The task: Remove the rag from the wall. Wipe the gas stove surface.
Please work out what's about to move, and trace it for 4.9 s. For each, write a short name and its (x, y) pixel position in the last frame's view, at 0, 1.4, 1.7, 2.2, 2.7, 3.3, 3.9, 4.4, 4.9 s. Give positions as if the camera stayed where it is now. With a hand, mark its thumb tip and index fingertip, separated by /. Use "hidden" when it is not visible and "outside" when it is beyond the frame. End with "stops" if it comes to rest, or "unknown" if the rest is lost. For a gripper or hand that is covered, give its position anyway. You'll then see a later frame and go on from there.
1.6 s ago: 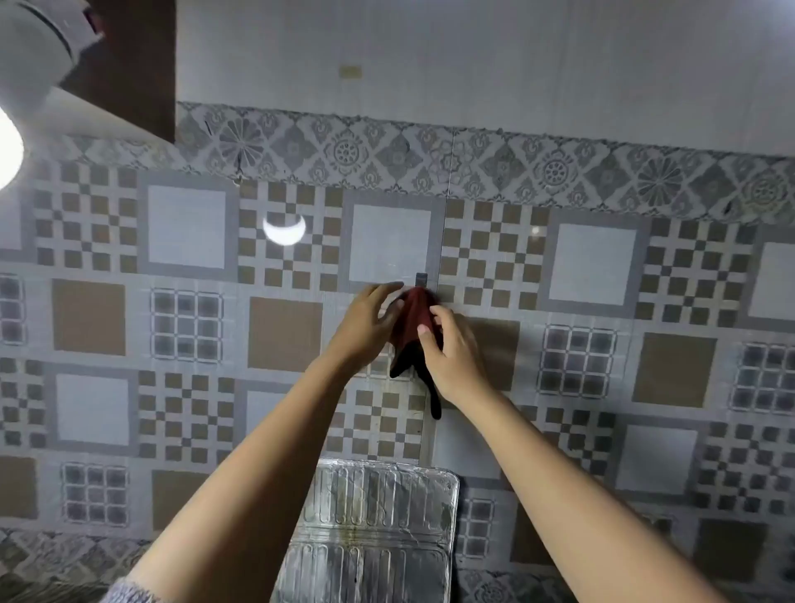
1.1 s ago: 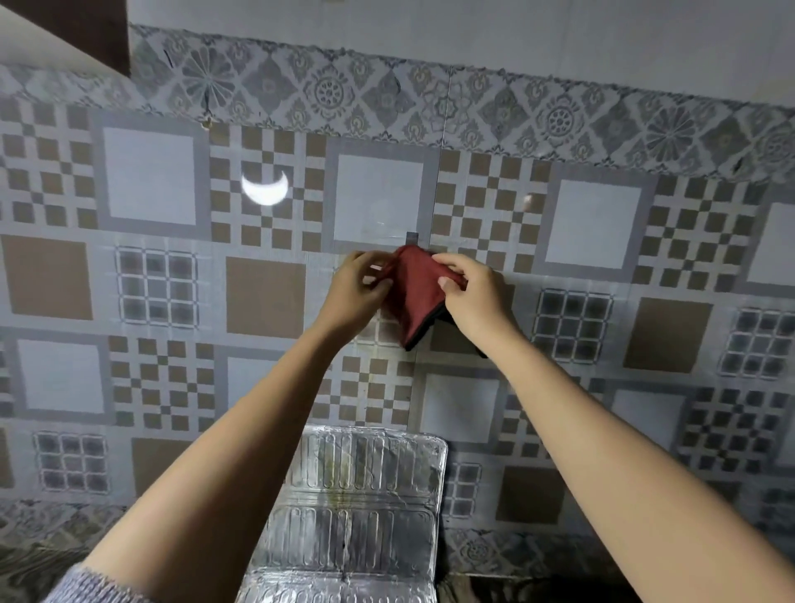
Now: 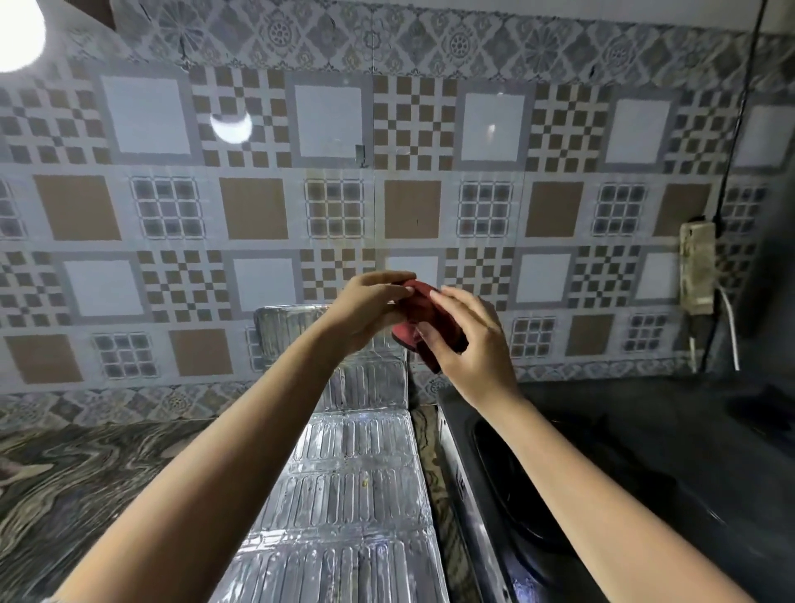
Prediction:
red rag with black trim: (425, 320) (439, 383) (421, 362) (403, 351) (398, 340) (504, 366) (481, 352) (483, 386) (468, 393)
left hand: (409, 293)/(418, 281) (422, 360)/(455, 324) (409, 337)/(431, 295) (393, 326)/(412, 284) (385, 313)/(409, 272) (478, 355)/(484, 319) (457, 363)/(467, 334) (463, 402)/(465, 376) (450, 426)/(433, 406)
right hand: (422, 321)/(431, 292) (475, 302)/(462, 288) (468, 345)/(463, 300) (443, 333)/(432, 293) (424, 324)/(430, 285) (509, 347)/(500, 321) (492, 354)/(478, 336) (509, 379)/(495, 371) (475, 396)/(447, 387)

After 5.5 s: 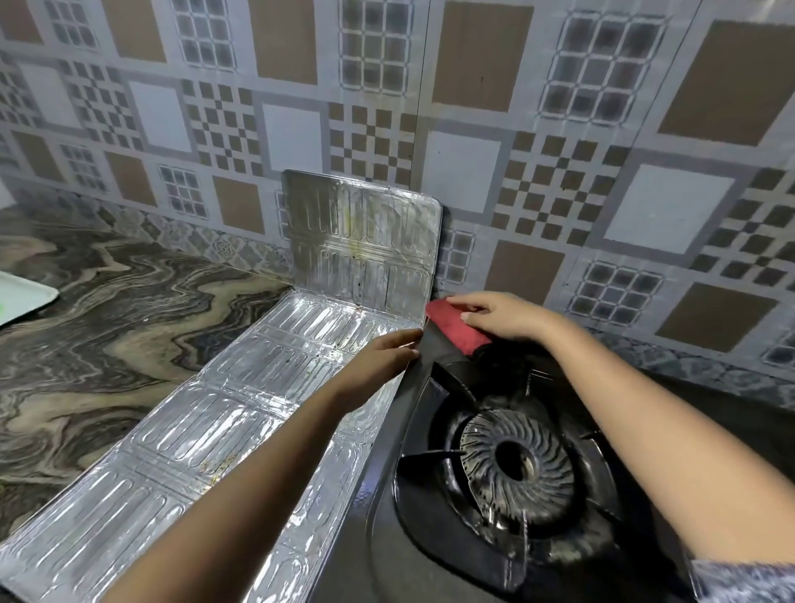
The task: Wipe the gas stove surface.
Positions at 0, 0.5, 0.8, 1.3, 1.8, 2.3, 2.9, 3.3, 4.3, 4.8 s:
red rag with black trim: (460, 328) (453, 328) (493, 339) (588, 368) (716, 405) (750, 402) outside outside outside outside
left hand: (413, 356)/(427, 334) (418, 353)/(433, 332) (431, 344)/(431, 326) (491, 334)/(471, 324) (606, 366)/(593, 358) (664, 387)/(649, 370) (708, 395)/(695, 383) outside/(784, 408) outside (734, 418)/(717, 387)
right hand: (459, 315)/(443, 297) (438, 314)/(437, 294) (471, 321)/(469, 312) (565, 345)/(555, 337) (690, 379)/(670, 364) (739, 402)/(736, 369) outside/(774, 397) outside outside outside

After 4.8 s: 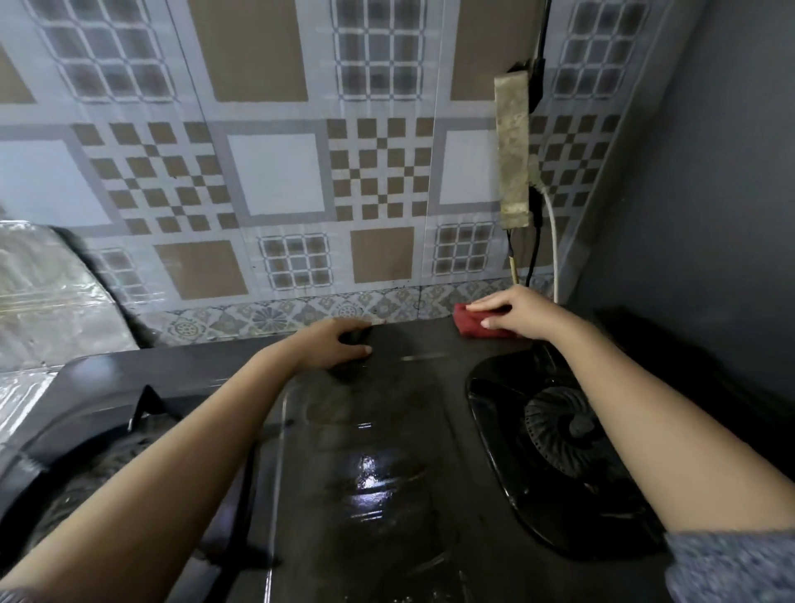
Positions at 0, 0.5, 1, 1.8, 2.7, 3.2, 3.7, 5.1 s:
red rag with black trim: (482, 322) (418, 329) (340, 355) (410, 379) (400, 422) (353, 419) (350, 469) (375, 473)
left hand: (373, 348)/(372, 322) (314, 359)/(315, 326) (277, 366)/(287, 330) (315, 386)/(335, 351) (295, 429)/(315, 388) (282, 448)/(302, 396) (288, 457)/(305, 394) (346, 425)/(365, 382)
right hand: (484, 326)/(466, 306) (415, 330)/(407, 314) (335, 368)/(324, 348) (408, 389)/(413, 361) (399, 426)/(400, 387) (346, 421)/(343, 385) (349, 482)/(328, 442) (368, 480)/(376, 434)

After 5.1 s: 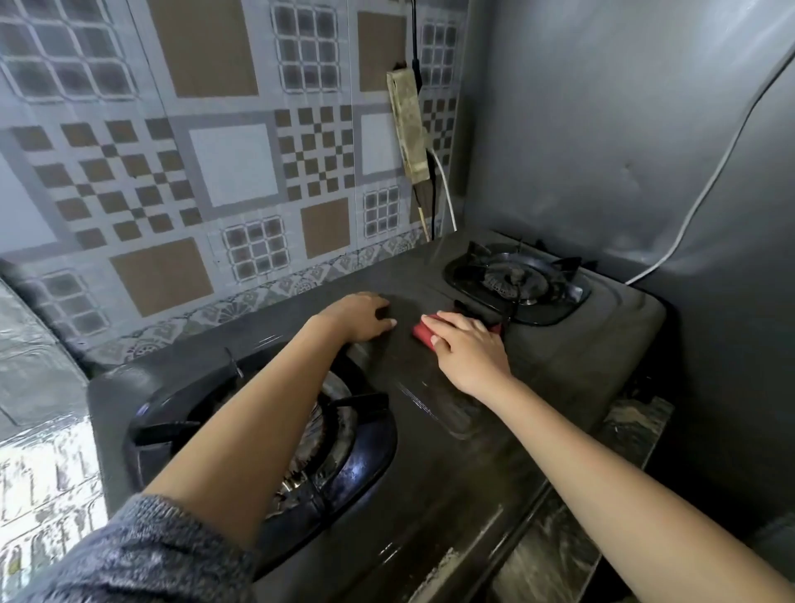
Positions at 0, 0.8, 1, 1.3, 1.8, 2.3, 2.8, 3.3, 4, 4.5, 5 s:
red rag with black trim: (435, 332) (472, 359) (503, 340) (528, 354) (482, 391) (471, 450) (561, 382) (617, 313) (618, 292) (605, 332) (528, 357)
left hand: (396, 320)/(386, 297) (410, 317)/(401, 299) (435, 326)/(426, 304) (450, 344)/(443, 317) (435, 357)/(428, 327) (434, 354)/(425, 329) (461, 332)/(447, 314) (471, 311)/(453, 300) (482, 332)/(457, 316) (554, 402)/(473, 357) (545, 519)/(440, 421)
right hand: (435, 334)/(422, 312) (471, 367)/(445, 344) (503, 342)/(483, 318) (529, 354)/(518, 329) (477, 396)/(456, 367) (472, 463)/(441, 439) (564, 389)/(540, 372) (617, 315)/(599, 302) (632, 293)/(620, 279) (608, 336)/(596, 316) (537, 356)/(512, 334)

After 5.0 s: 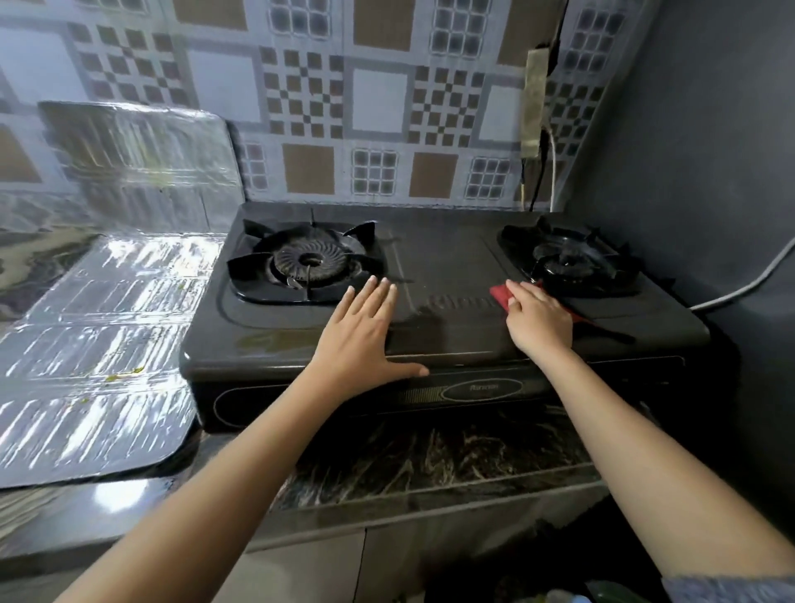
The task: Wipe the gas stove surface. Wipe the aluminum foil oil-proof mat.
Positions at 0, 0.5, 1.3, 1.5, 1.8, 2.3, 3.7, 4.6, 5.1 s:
red rag with black trim: (512, 298) (413, 309) (275, 321) (247, 320) (201, 317) (187, 358) (502, 346) (422, 289) (174, 249)
left hand: (430, 366)/(394, 274) (312, 375)/(205, 299) (240, 392)/(202, 357) (236, 398)/(194, 361) (232, 404)/(193, 370) (230, 405)/(213, 377) (233, 410)/(191, 388) (106, 397)/(100, 380) outside
right hand: (515, 296)/(509, 278) (406, 308)/(403, 287) (271, 322)/(263, 299) (248, 320)/(237, 298) (202, 313)/(186, 296) (209, 386)/(169, 384) (511, 374)/(478, 342) (416, 304)/(413, 261) (172, 264)/(167, 225)

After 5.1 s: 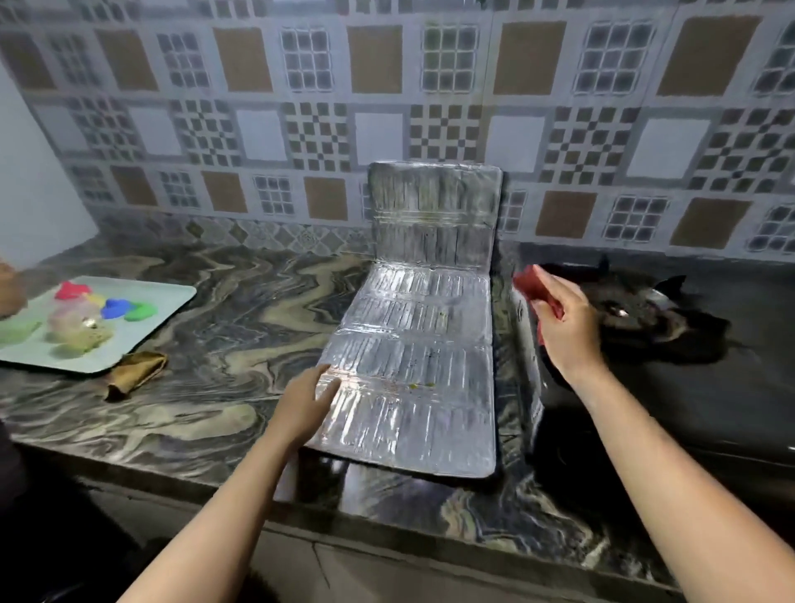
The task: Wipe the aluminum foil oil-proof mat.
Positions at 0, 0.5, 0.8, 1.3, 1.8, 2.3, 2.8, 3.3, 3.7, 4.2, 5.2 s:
red rag with black trim: (535, 290) (446, 339) (474, 334) (471, 351) (432, 344) (416, 345) (391, 337) (340, 342) (446, 359) (439, 380) (462, 416)
left hand: (337, 381)/(327, 365) (320, 386)/(313, 362) (319, 388)/(313, 363) (317, 388)/(314, 363) (319, 388)/(314, 363) (320, 388)/(314, 362) (318, 385)/(314, 360) (318, 386)/(313, 359) (318, 387)/(313, 361) (307, 399)/(308, 370) (292, 413)/(299, 384)
right hand: (531, 303)/(532, 268) (452, 328)/(457, 302) (482, 332)/(483, 306) (464, 357)/(470, 340) (418, 345)/(425, 331) (407, 342)/(417, 325) (373, 336)/(382, 323) (332, 351)/(322, 337) (442, 360)/(442, 345) (424, 377)/(436, 364) (451, 419)/(457, 399)

